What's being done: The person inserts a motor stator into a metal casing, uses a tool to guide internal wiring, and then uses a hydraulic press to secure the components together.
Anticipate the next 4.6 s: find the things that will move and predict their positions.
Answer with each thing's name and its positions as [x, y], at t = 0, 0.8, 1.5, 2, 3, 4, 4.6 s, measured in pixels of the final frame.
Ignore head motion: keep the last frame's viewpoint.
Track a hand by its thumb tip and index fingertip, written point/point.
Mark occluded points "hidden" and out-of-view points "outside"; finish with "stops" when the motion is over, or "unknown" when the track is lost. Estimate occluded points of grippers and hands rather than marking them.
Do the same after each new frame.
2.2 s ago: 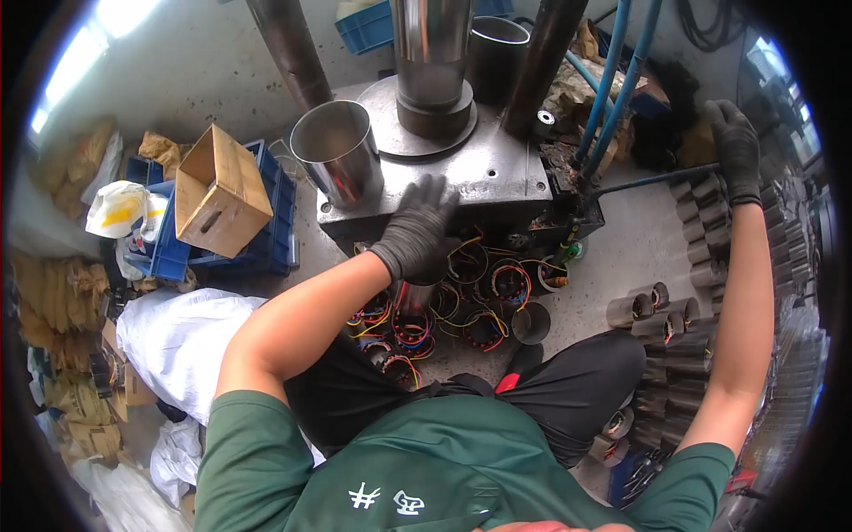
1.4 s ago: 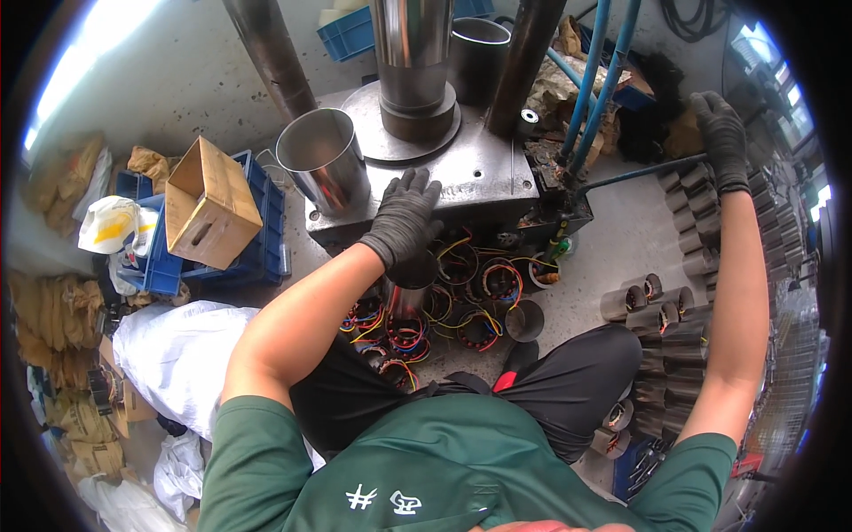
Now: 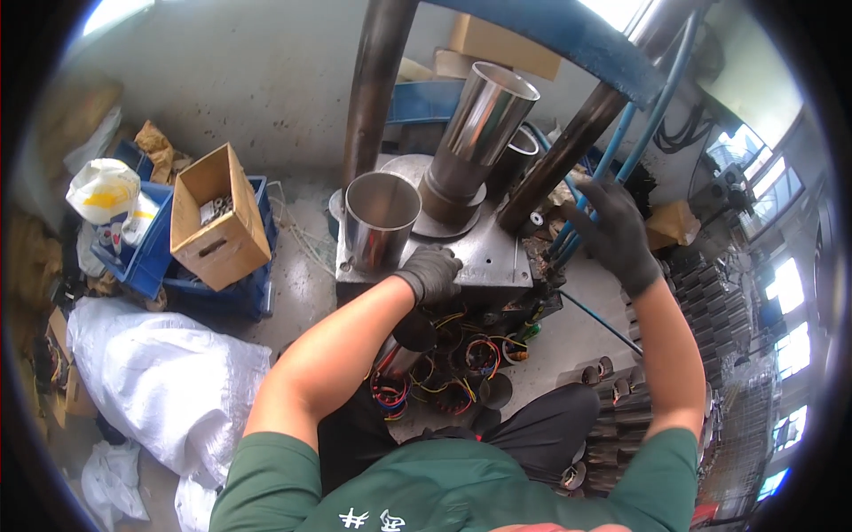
shiny steel tube casing: [487, 117] [525, 145] [505, 302] [498, 312] [512, 314] [493, 313] [498, 328]
grey steel cylindrical press mandrel: [457, 174] [460, 179] [468, 228] [470, 239] [482, 246] [439, 246] [446, 243]
left hand: [454, 288]/[451, 273] [446, 275]/[447, 261] [480, 222]/[479, 202] [503, 219]/[488, 215] [502, 217]/[484, 206] [477, 241]/[463, 225] [484, 212]/[461, 208]
right hand: [571, 212]/[580, 188] [503, 200]/[499, 177] [479, 328]/[485, 316] [473, 335]/[474, 329] [513, 342]/[482, 327] [530, 329]/[515, 315] [522, 344]/[494, 323]

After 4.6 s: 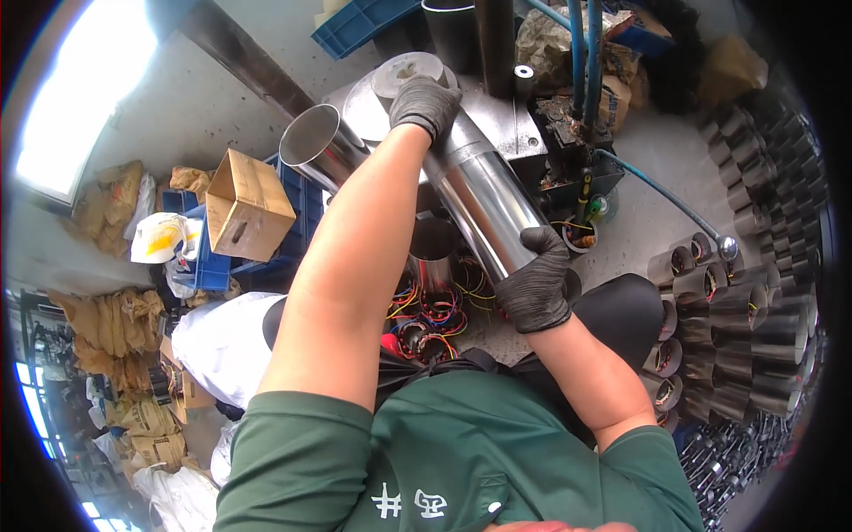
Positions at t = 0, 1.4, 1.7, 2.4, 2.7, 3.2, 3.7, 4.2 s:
shiny steel tube casing: [491, 215] [521, 272] [549, 291] [608, 296] [619, 286] [656, 276] hidden hidden
grey steel cylindrical press mandrel: [449, 137] [460, 154] [439, 143] [399, 153] [388, 159] [413, 159] [462, 149] [477, 134]
left hand: [457, 91]/[436, 97] [435, 83]/[422, 78] [416, 83]/[411, 85] [362, 87]/[352, 96] [370, 89]/[365, 101] [384, 99]/[386, 99] [421, 126]/[400, 111] [445, 124]/[431, 143]
right hand: [529, 231]/[502, 210] [554, 303]/[531, 267] [564, 296]/[555, 283] [569, 292]/[572, 295] [596, 288]/[597, 290] [634, 276]/[644, 269] [514, 194]/[498, 181] [470, 137]/[464, 128]

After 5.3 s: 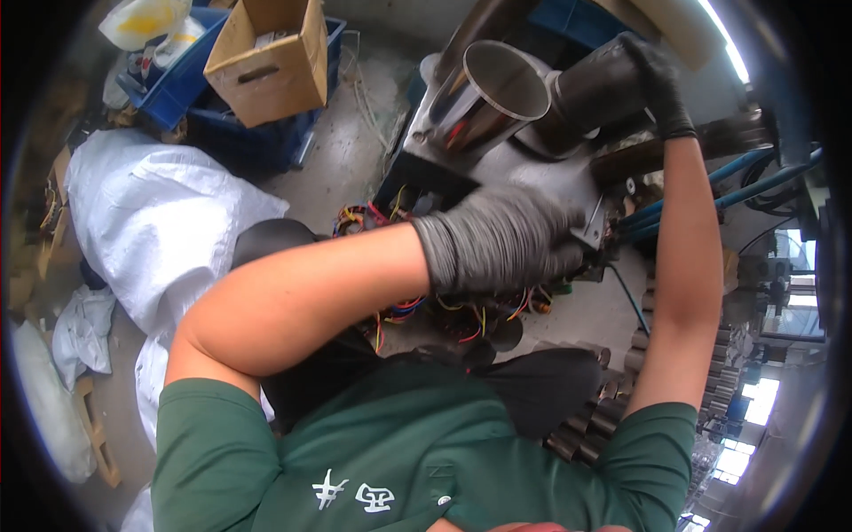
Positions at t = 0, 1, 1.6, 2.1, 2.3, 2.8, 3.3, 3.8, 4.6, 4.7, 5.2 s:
motor stator with coloured wires: hidden [501, 282] [526, 280] [586, 264] [595, 254] [595, 244] [581, 250] [573, 244] [585, 240] [578, 241] [534, 259]
left hand: [573, 261]/[569, 227] [510, 251]/[510, 219] [481, 275]/[513, 241] [513, 272]/[578, 240] [514, 266]/[577, 236] [539, 267]/[562, 206] [532, 188]/[541, 236] [525, 168]/[539, 238] [567, 211]/[549, 212] [549, 219]/[532, 184] [498, 251]/[510, 215]
right hand: [626, 64]/[622, 39] [502, 275]/[510, 258] [538, 279]/[547, 253] [569, 264]/[593, 239] [577, 264]/[602, 239] [618, 273]/[614, 238] [588, 275]/[593, 226] [588, 271]/[583, 224] [576, 254]/[572, 222] [571, 253]/[574, 219] [549, 241]/[562, 205]

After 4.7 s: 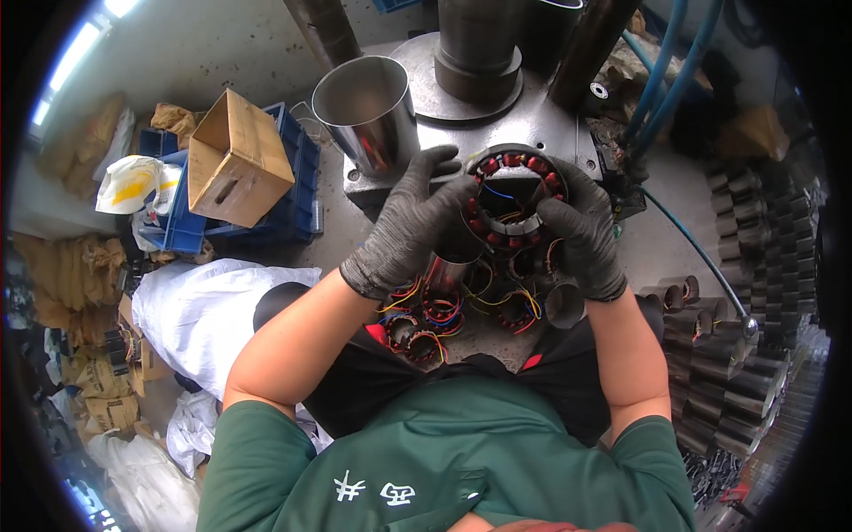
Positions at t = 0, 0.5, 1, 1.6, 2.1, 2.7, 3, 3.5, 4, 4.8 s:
motor stator with coloured wires: [514, 197] [495, 234] [449, 184] [440, 180] [447, 181] [465, 183] [475, 190] [460, 201] [468, 211] [474, 224]
thin metal rod: hidden hidden [598, 144] [592, 153] [545, 242] [551, 261] [533, 266] [570, 259] [572, 265] [556, 290]
left hand: [477, 189]/[467, 159] [478, 239]/[476, 197] [436, 206]/[425, 172] [425, 207]/[445, 176] [435, 208]/[456, 187] [465, 217]/[445, 173] [467, 228]/[445, 183] [447, 221]/[454, 179] [457, 232]/[461, 186] [464, 242]/[462, 199]
right hand: [537, 209]/[535, 168] [516, 206]/[520, 159] [599, 151]/[601, 133] [599, 171]/[584, 150] [580, 266]/[567, 248] [538, 259]/[535, 245] [522, 255]/[515, 246] [566, 258]/[554, 249] [547, 256]/[545, 249] [545, 273]/[537, 257]

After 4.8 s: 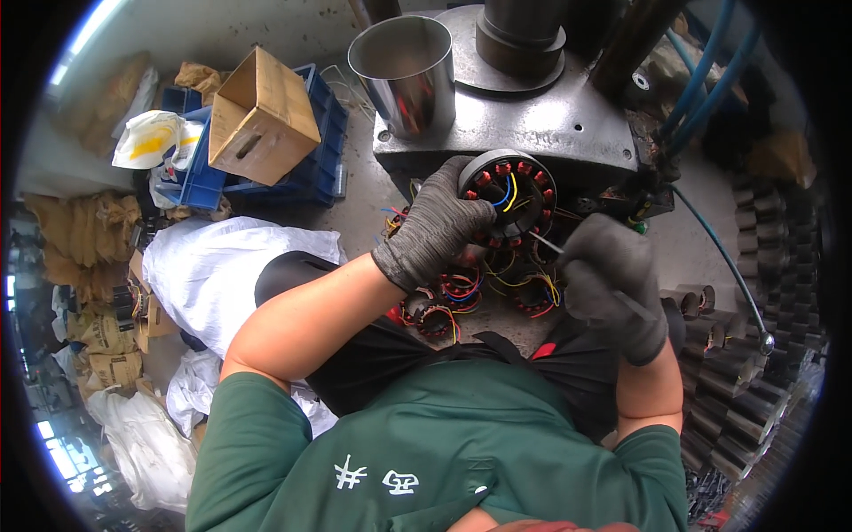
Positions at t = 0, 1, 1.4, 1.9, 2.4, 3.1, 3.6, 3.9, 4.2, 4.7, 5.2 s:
motor stator with coloured wires: [507, 197] [535, 188] [529, 186] [500, 149] [495, 151] [504, 159] [510, 151] [514, 118] [524, 104] [518, 110] [540, 125]
thin metal rod: [588, 273] [620, 204] [608, 189] [624, 170] [624, 192] [645, 177] [639, 148] [630, 135] hidden hidden hidden
left hand: [496, 213]/[496, 170] [515, 190]/[522, 176] [516, 204]/[511, 163] [486, 177]/[498, 148] [476, 177]/[493, 148] [486, 186]/[488, 135] [497, 171]/[495, 124] [510, 145]/[491, 93] [522, 133]/[500, 86] [527, 124]/[494, 80] [540, 133]/[545, 80]
right hand: [579, 253]/[573, 235] [581, 200]/[578, 156] [582, 201]/[583, 155] [639, 188]/[625, 151] [641, 209]/[626, 181] [651, 187]/[643, 166] [648, 154]/[636, 135] [627, 139]/[627, 132] [621, 137]/[624, 124] [613, 153]/[631, 134] [629, 240]/[633, 234]

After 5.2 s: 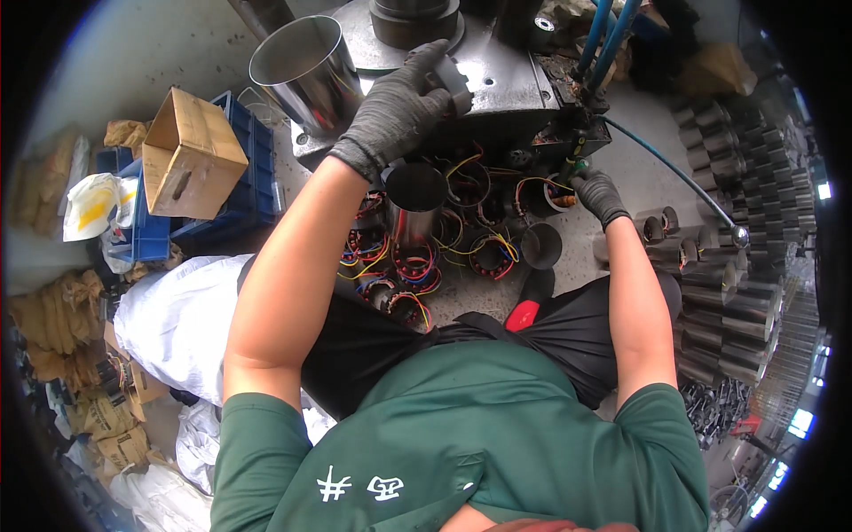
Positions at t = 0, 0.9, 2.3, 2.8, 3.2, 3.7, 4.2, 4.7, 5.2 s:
wooden-handled blade tool: [564, 201] hidden [481, 141] [469, 81] [449, 74] [418, 66] [449, 56] stops
left hand: [448, 95]/[442, 45] [446, 106]/[463, 48] [449, 116]/[422, 70] [461, 113]/[419, 68] [468, 111]/[416, 77] [467, 109]/[419, 78] stops
right hand: [573, 180]/[576, 173] [558, 193]/[560, 181] [497, 177]/[477, 138] [475, 105]/[479, 71] [491, 68]/[497, 65] [504, 65]/[468, 60] [543, 47]/[494, 40] [545, 42]/[497, 41] [535, 38]/[490, 40]

